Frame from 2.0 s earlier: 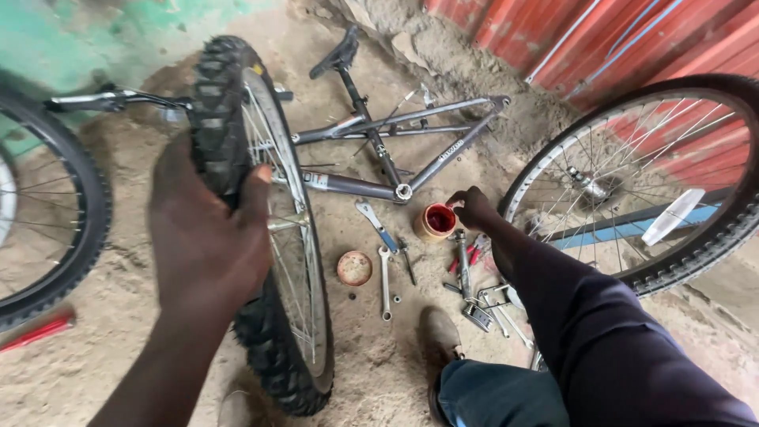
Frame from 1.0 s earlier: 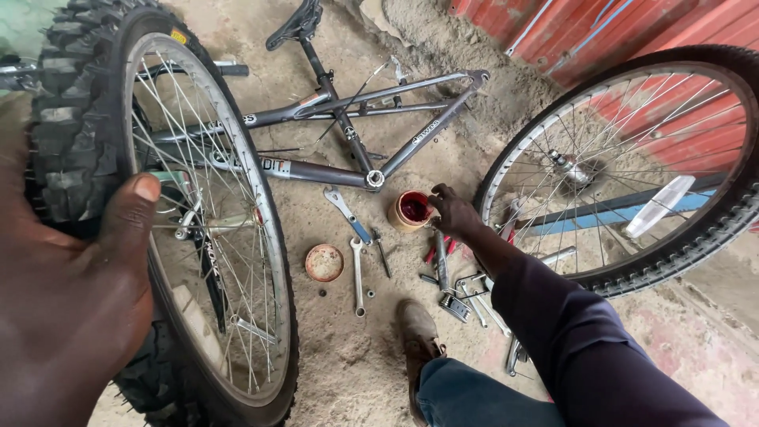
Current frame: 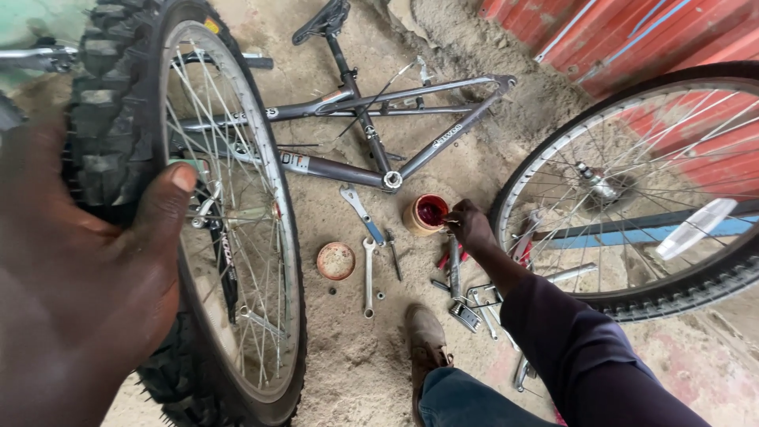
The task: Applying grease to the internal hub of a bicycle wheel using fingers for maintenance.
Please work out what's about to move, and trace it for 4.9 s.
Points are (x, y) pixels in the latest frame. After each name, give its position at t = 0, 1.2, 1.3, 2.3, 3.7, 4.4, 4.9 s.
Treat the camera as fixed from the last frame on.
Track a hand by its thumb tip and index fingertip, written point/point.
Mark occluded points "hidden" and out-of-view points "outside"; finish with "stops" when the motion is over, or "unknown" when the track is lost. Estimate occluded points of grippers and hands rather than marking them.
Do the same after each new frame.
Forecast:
bicycle wheel with knobby black tire and yellow label: (204, 216) (201, 225) (203, 227) (170, 238) (106, 245) (270, 194) (268, 195)
left hand: (173, 177)/(110, 129) (196, 180)/(110, 133) (194, 183)/(110, 133) (197, 185)/(107, 133) outside (136, 217)/(126, 231) (234, 242)/(211, 219)
right hand: (448, 227)/(443, 221) (449, 234)/(438, 217) (444, 234)/(436, 219) (362, 287)/(341, 236) (327, 192)/(338, 196) (396, 114)/(420, 108) (395, 283)/(415, 254)

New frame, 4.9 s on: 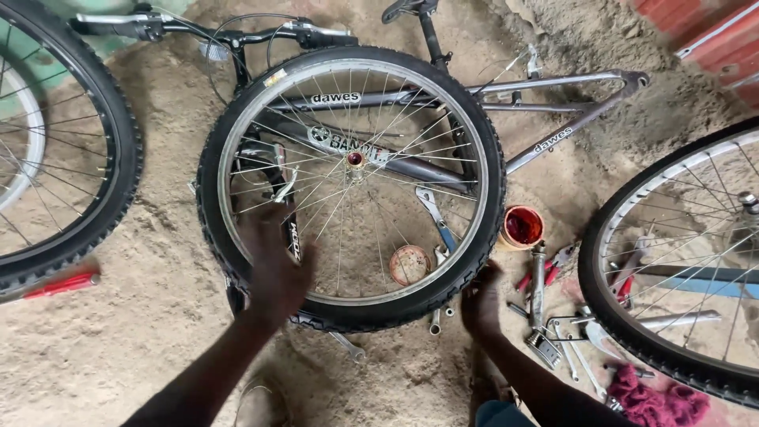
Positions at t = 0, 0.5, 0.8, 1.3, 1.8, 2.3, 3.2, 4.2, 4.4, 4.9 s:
round shallow grease-stained lid: (409, 264) (409, 264) (464, 258) (565, 247) (522, 210) (401, 144) (340, 218) (317, 213) stops
left hand: (317, 235)/(298, 208) (361, 254)/(353, 229) (365, 272)/(358, 247) (391, 305)/(373, 278) (381, 324)/(373, 294) (391, 331)/(381, 305) (300, 190)/(351, 192) (283, 192)/(335, 188) (287, 195)/(337, 189) (288, 197)/(335, 191)
right hand: (466, 294)/(492, 266) (437, 303)/(450, 272) (453, 295)/(486, 254) (539, 260)/(609, 245) (505, 234)/(575, 198) (401, 177)/(444, 121) (349, 247)/(361, 181) (326, 276)/(328, 234) (323, 278)/(327, 236) (332, 247)/(332, 222)

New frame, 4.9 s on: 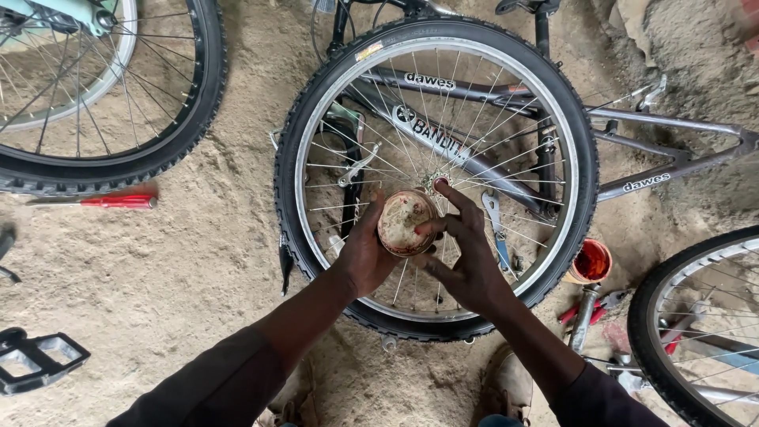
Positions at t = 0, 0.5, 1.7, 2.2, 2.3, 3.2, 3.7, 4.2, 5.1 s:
round shallow grease-stained lid: (407, 223) (378, 231) (377, 241) (377, 238) (377, 238) (381, 244) (383, 245) (386, 240) (391, 245)
left hand: (374, 190)/(420, 196) (344, 204)/(387, 205) (346, 214)/(384, 213) (343, 211)/(382, 211) (342, 211)/(382, 211) (349, 218)/(385, 217) (350, 217)/(387, 218) (351, 210)/(396, 212) (356, 212)/(401, 214)
right hand: (411, 258)/(417, 232) (461, 212)/(469, 213) (429, 220)/(438, 194) (439, 220)/(457, 200) (440, 222)/(456, 199) (435, 222)/(440, 190) (444, 217)/(445, 195) (431, 242)/(413, 226) (422, 244)/(413, 224)

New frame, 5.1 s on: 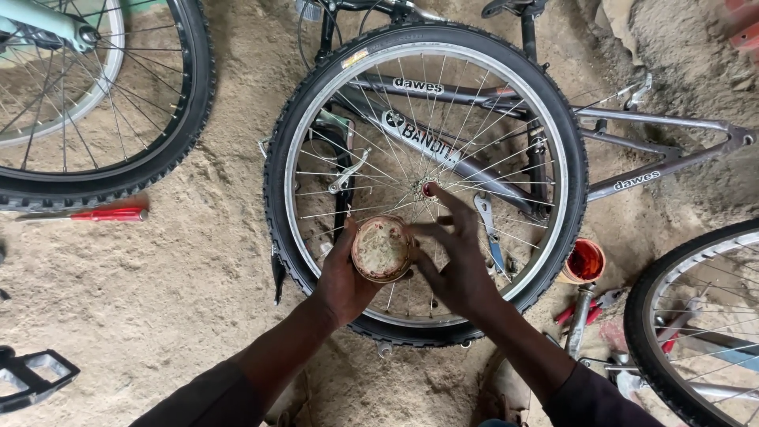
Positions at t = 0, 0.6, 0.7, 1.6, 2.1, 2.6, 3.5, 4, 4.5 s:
right hand: (412, 247)/(403, 228) (431, 213)/(431, 189) (430, 214)/(430, 189) (427, 219)/(425, 199) (377, 270)/(379, 230) (373, 276)/(375, 235) (432, 215)/(431, 193) (432, 220)/(432, 198) (426, 222)/(427, 192)

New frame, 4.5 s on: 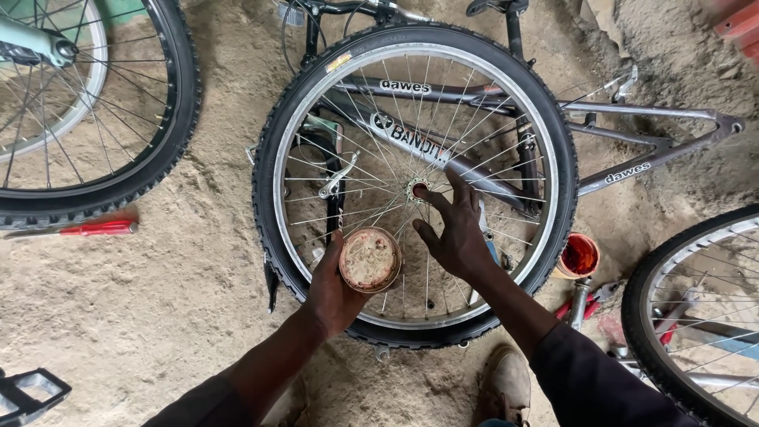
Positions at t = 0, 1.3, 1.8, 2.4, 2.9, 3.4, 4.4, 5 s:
right hand: (415, 223)/(415, 193) (409, 232)/(410, 221) (435, 205)/(422, 190) (444, 212)/(423, 200) (415, 247)/(384, 236) (406, 249)/(388, 230) (418, 222)/(423, 188) (402, 233)/(415, 191)

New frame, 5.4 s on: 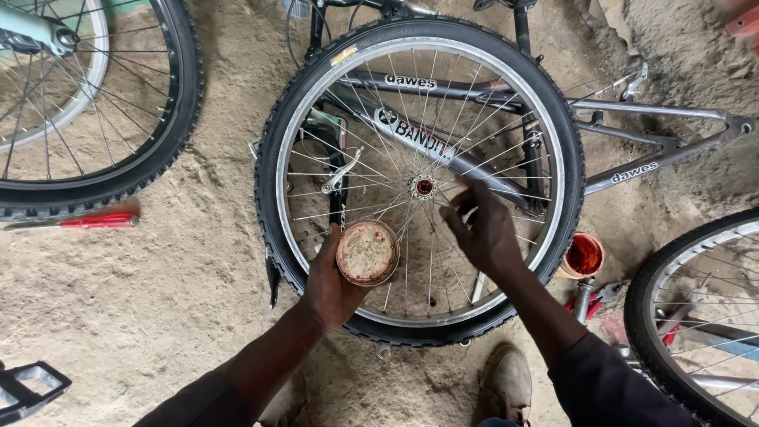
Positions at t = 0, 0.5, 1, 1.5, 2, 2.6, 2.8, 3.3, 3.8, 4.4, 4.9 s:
bicycle wheel with knobby black tire and yellow label: (420, 181) (428, 187) (434, 194) (433, 180) (427, 189) stops
round shallow grease-stained lid: (368, 253) (362, 255) (348, 232) (357, 232) (364, 240) (368, 242) (369, 243) (367, 250) stops
left hand: (332, 226)/(371, 223) (323, 227)/(368, 223) (300, 205)/(357, 197) (311, 209)/(365, 201) (318, 213)/(373, 208) (326, 214)/(377, 208) (327, 216)/(376, 211) (327, 221)/(376, 216) (324, 221)/(381, 221) (325, 224)/(382, 225) (330, 224)/(384, 225)
right hand: (439, 214)/(455, 181) (447, 211)/(467, 179) (448, 199)/(493, 179) (431, 202)/(474, 182) (379, 275)/(381, 223) (391, 261)/(388, 232) (398, 250)/(398, 228) (440, 193)/(451, 159) (433, 203)/(439, 161) (444, 188)/(449, 161) (437, 191)/(440, 165)

